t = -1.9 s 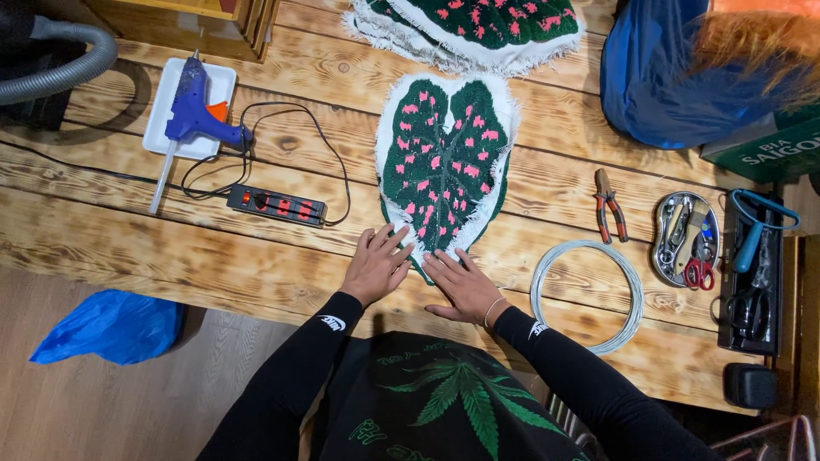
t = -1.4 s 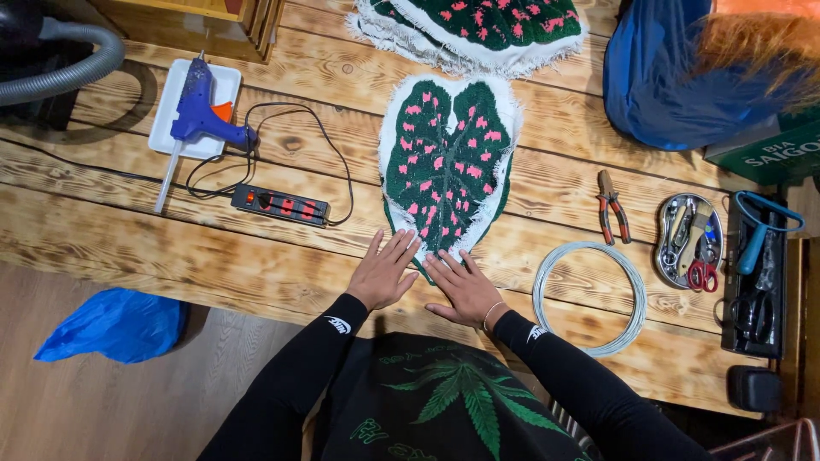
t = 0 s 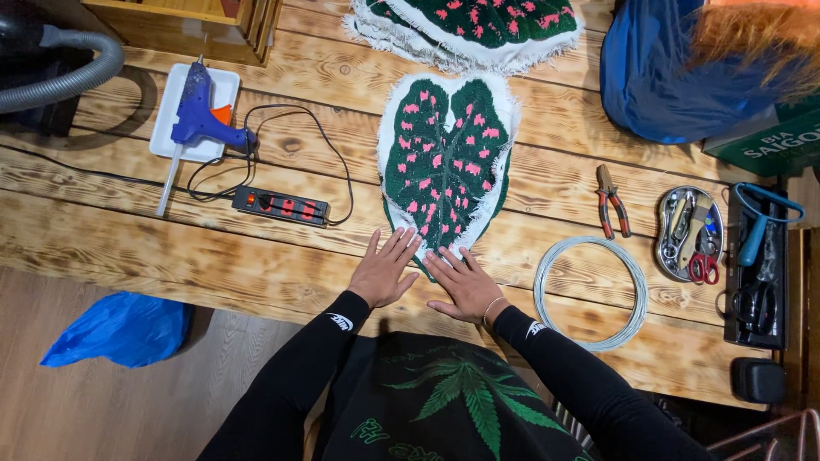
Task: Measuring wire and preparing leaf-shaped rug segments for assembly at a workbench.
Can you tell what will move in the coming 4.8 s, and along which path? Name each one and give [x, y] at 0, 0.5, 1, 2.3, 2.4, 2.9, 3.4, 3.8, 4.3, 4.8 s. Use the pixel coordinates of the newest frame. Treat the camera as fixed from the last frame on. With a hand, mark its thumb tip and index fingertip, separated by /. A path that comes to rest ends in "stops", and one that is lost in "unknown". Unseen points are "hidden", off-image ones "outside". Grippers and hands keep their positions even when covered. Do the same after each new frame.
left hand: [417, 275]/[418, 238] [417, 275]/[419, 237] [414, 273]/[418, 236] [412, 237]/[403, 205] [413, 237]/[403, 205] [411, 237]/[406, 204] [406, 233]/[402, 186] [398, 236]/[403, 179] [397, 193]/[380, 180] [393, 180]/[393, 177]
right hand: [429, 304]/[426, 259] [427, 303]/[425, 258] [419, 296]/[424, 252] [416, 295]/[422, 252] [416, 294]/[421, 251] [402, 283]/[417, 232] [392, 271]/[408, 218] [382, 272]/[394, 215] stops

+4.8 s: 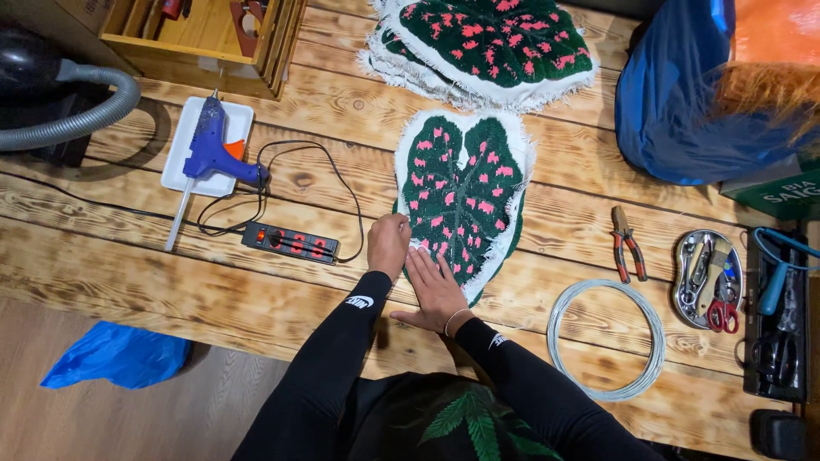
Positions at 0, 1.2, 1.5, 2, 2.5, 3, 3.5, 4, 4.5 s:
left hand: [405, 221]/[405, 218] [405, 242]/[400, 209] [405, 249]/[398, 211] [405, 246]/[400, 232] [405, 243]/[405, 238] [400, 242]/[401, 237] [391, 205]/[388, 189] stops
right hand: [392, 317]/[411, 255] [392, 314]/[408, 255] [392, 316]/[408, 254] [414, 281]/[410, 252] [408, 225]/[403, 208] [400, 203]/[398, 196] [402, 200]/[400, 196] [401, 170]/[407, 161] [406, 175]/[401, 170]

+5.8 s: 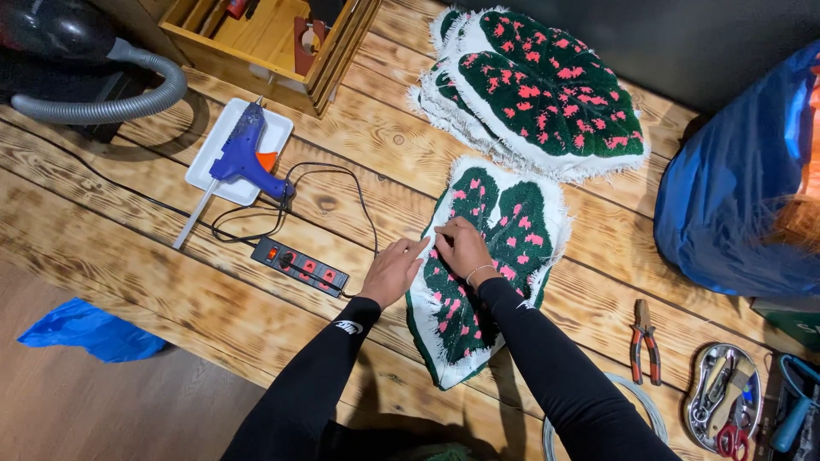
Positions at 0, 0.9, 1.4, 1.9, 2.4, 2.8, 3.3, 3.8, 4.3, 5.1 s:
green and pink tufted leaf rug with white fringe: [486, 261] [490, 265] [503, 269] [505, 270] [511, 270] [513, 272] [513, 272] [499, 269] stops
left hand: [421, 264]/[428, 240] [454, 252]/[441, 230] [488, 271]/[466, 230] [492, 273]/[468, 233] [504, 270]/[504, 230] [510, 275]/[519, 246] [499, 270]/[509, 239] [455, 229]/[444, 221] [460, 237]/[449, 224] [449, 236]/[450, 223]
right hand: [439, 236]/[437, 230] [457, 246]/[446, 228] [484, 248]/[473, 236] [485, 247]/[473, 238] [510, 273]/[506, 247] [516, 280]/[512, 249] [513, 275]/[505, 248] [471, 257]/[455, 241] [455, 223]/[461, 223] [452, 223]/[454, 225]

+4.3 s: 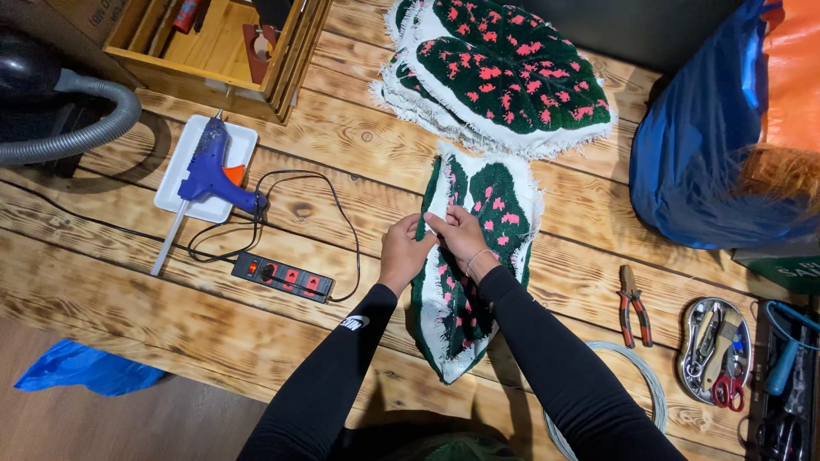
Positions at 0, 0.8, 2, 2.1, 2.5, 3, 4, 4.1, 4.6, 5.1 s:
left hand: [433, 230]/[421, 217] [423, 230]/[424, 216] [415, 234]/[408, 231] [418, 242]/[405, 228] [419, 251]/[412, 232] [420, 253]/[412, 226] stops
right hand: [427, 216]/[434, 215] [425, 216]/[427, 218] [419, 229]/[427, 232] [421, 230]/[429, 234] [419, 225]/[425, 227] [419, 218]/[426, 227] [417, 217]/[426, 228] [417, 218]/[426, 227] [416, 216]/[432, 223] [422, 181]/[434, 172]

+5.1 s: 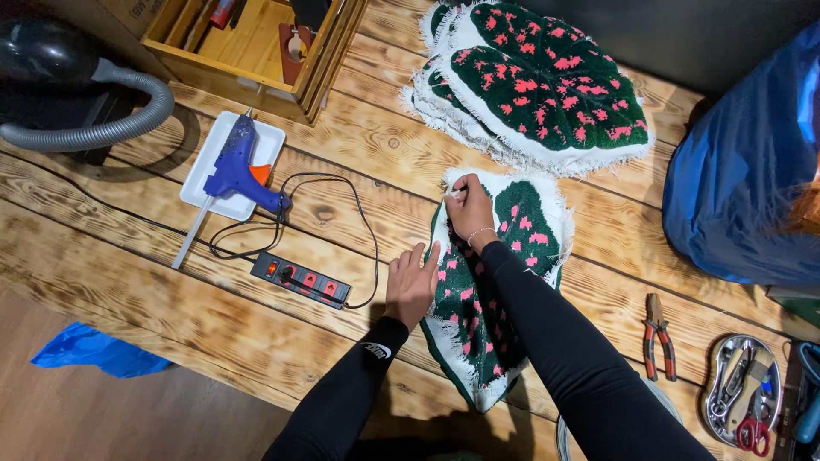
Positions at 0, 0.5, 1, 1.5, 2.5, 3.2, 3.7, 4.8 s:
green and pink tufted leaf rug with white fringe: [496, 279] [495, 279] [495, 283] [491, 290] [490, 302] [495, 312] stops
left hand: [438, 270]/[436, 242] [438, 269]/[437, 241] [439, 271]/[438, 243] [441, 275]/[423, 233] [455, 366]/[463, 328] [470, 426]/[469, 410] outside/[462, 441] [455, 390]/[459, 349]
right hand: [446, 197]/[459, 189] [454, 204]/[457, 174] [455, 217]/[456, 199] [485, 285]/[492, 252] [517, 367]/[527, 339] [505, 399]/[506, 388] [498, 421]/[491, 419] [530, 393]/[530, 400]

